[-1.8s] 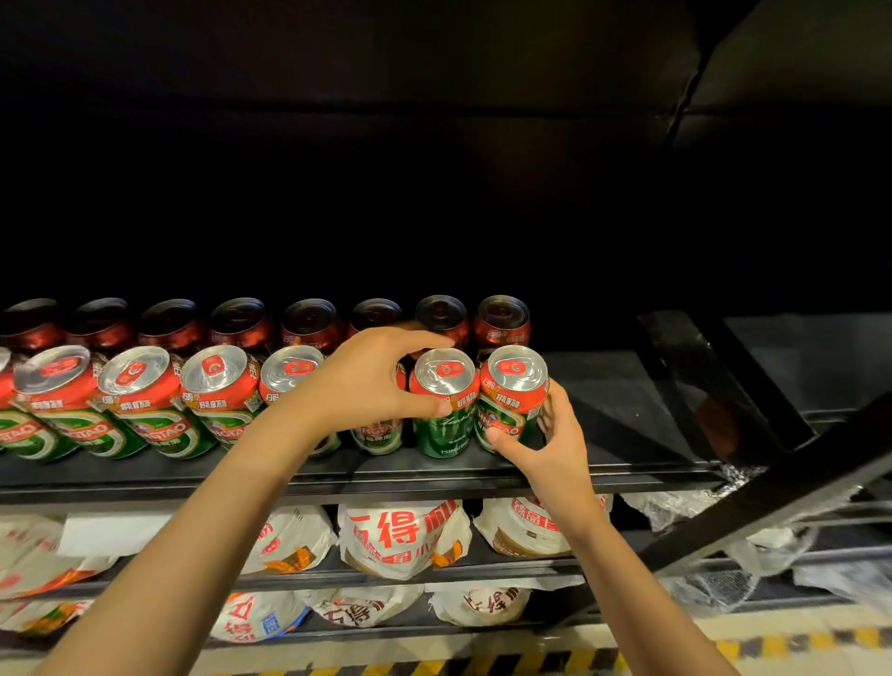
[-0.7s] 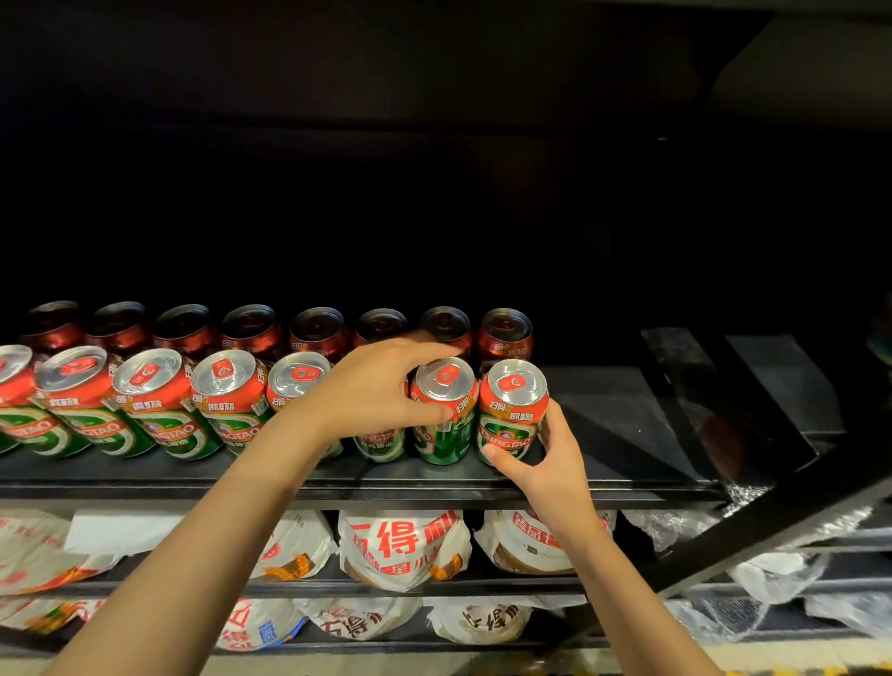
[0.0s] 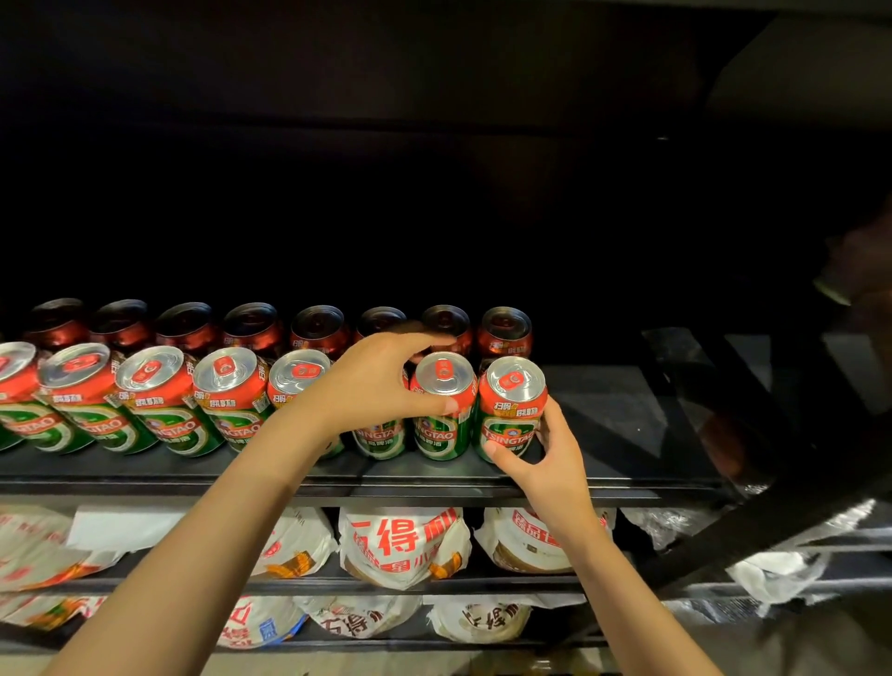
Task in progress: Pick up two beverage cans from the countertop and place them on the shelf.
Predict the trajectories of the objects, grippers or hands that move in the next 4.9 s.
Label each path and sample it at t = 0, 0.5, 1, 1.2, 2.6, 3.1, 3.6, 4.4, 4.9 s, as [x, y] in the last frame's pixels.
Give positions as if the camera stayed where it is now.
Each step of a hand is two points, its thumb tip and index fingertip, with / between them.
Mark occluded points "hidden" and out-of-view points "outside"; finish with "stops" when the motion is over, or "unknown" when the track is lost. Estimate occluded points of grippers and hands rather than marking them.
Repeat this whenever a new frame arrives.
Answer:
red and green Tsingtao beer can: [511, 407] [511, 406] [511, 404] [510, 404] [501, 423] stops
left hand: [459, 403]/[460, 345] [470, 402]/[449, 356] [462, 398]/[440, 345] [461, 397]/[440, 343] outside unknown
right hand: [482, 445]/[515, 390] [484, 444]/[516, 391] [484, 442]/[518, 390] [485, 441]/[517, 389] outside unknown

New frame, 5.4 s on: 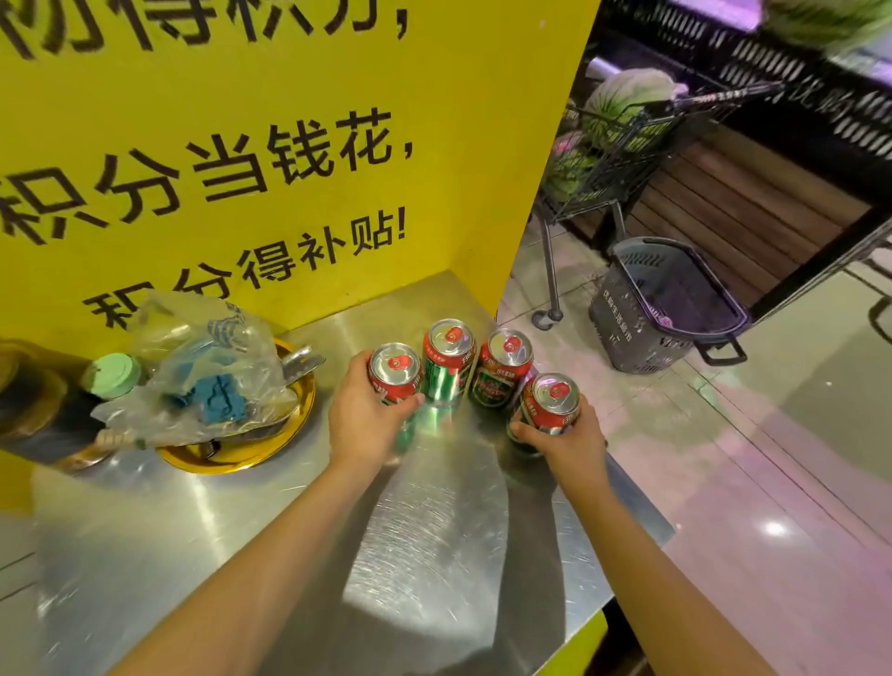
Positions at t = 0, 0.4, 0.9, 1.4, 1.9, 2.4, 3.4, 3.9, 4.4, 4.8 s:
red and green Tsingtao beer can: [396, 382] [295, 494] hidden hidden hidden hidden hidden hidden hidden hidden
red and green Tsingtao beer can: [545, 410] [488, 486] outside hidden hidden hidden hidden hidden hidden hidden
left hand: [425, 397]/[384, 356] [334, 519]/[275, 454] unknown
right hand: [510, 429]/[546, 395] [444, 517]/[480, 462] outside unknown

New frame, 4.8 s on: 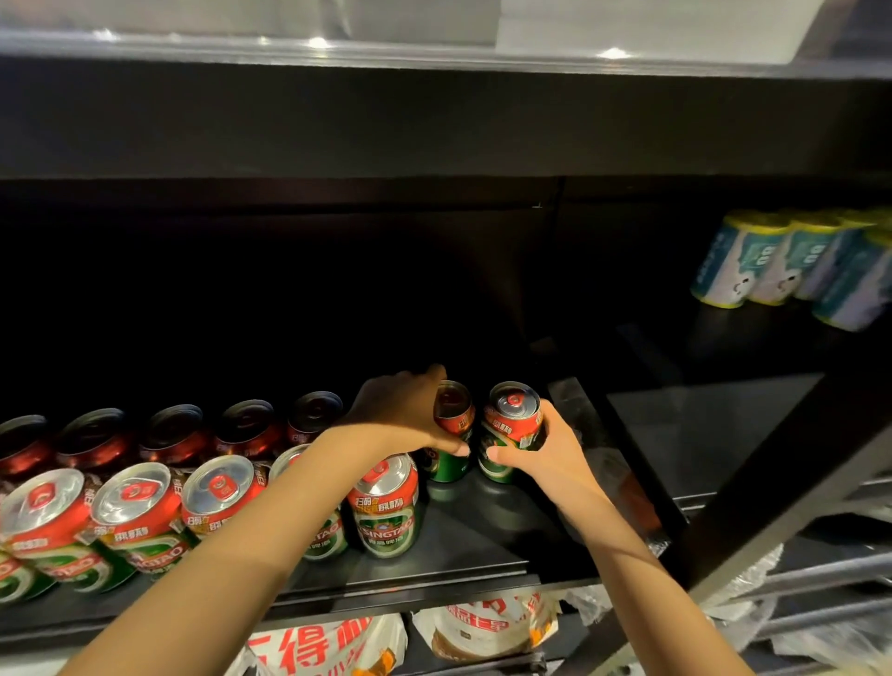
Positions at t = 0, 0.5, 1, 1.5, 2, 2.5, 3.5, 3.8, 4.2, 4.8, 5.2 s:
red and green Tsingtao beer can: [447, 429] [443, 429] [442, 427] [439, 423] [439, 422] [439, 422] [444, 426] [444, 426] [441, 426] [420, 407] hidden
red and green Tsingtao beer can: [509, 429] [503, 428] [500, 429] [499, 428] [499, 428] [499, 427] [501, 424] [502, 424] [500, 423] [475, 443] hidden
left hand: [469, 444]/[445, 373] [474, 426]/[463, 368] [461, 427]/[458, 381] [463, 422]/[458, 373] [469, 429]/[447, 376] [466, 426]/[452, 379] [454, 424]/[451, 381] [454, 425]/[450, 381] [465, 429]/[453, 385] [486, 513]/[501, 439] unknown
right hand: [487, 457]/[507, 409] [470, 469]/[513, 412] [479, 464]/[508, 414] [474, 465]/[505, 417] [476, 465]/[510, 415] [476, 463]/[508, 411] [479, 458]/[508, 408] [482, 461]/[508, 411] [482, 463]/[513, 412] [528, 650]/[545, 612] unknown

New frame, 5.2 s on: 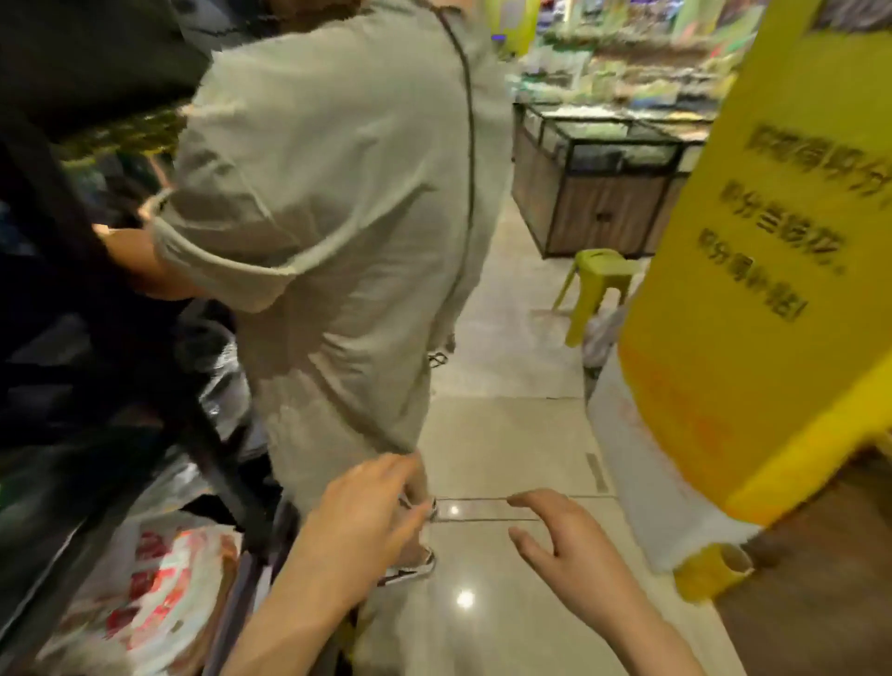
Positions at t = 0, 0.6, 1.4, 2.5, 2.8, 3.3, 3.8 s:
left hand: [435, 506]/[426, 481] outside outside outside outside outside outside
right hand: [506, 524]/[499, 492] outside outside outside outside outside outside

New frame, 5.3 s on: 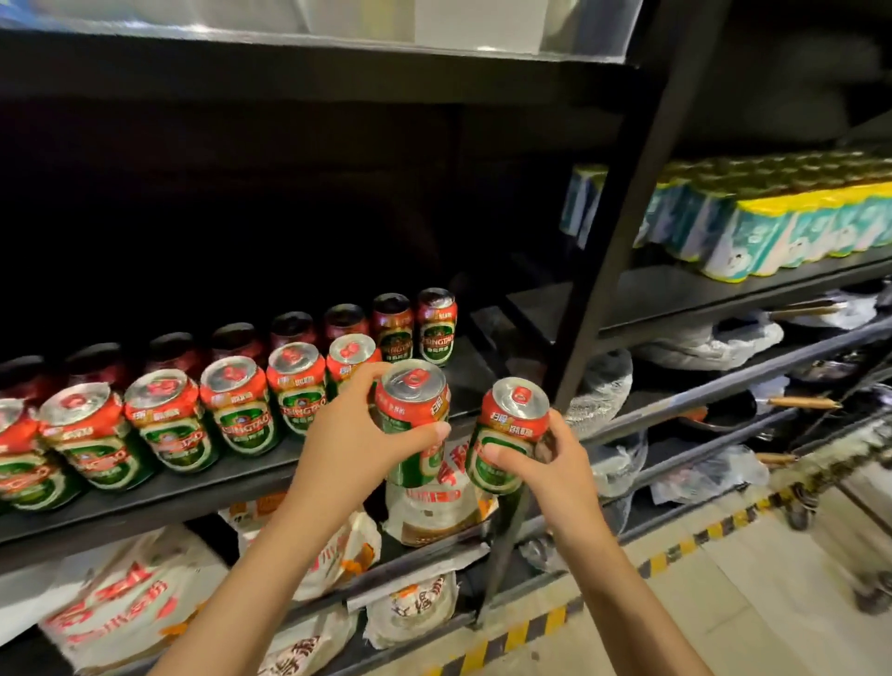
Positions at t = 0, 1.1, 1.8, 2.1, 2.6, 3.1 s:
red and green Tsingtao beer can: [413, 421] [417, 339] [411, 346] [409, 349] [405, 352] [403, 357]
red and green Tsingtao beer can: [507, 435] [458, 348] [453, 350] stops
left hand: [450, 431]/[413, 368] [427, 363]/[407, 336] [428, 358]/[405, 311] [423, 357]/[405, 320] [413, 358]/[407, 315] [411, 359]/[404, 312]
right hand: [483, 455]/[508, 407] [444, 372]/[454, 335] [441, 375]/[458, 337] [439, 386]/[460, 349] stops

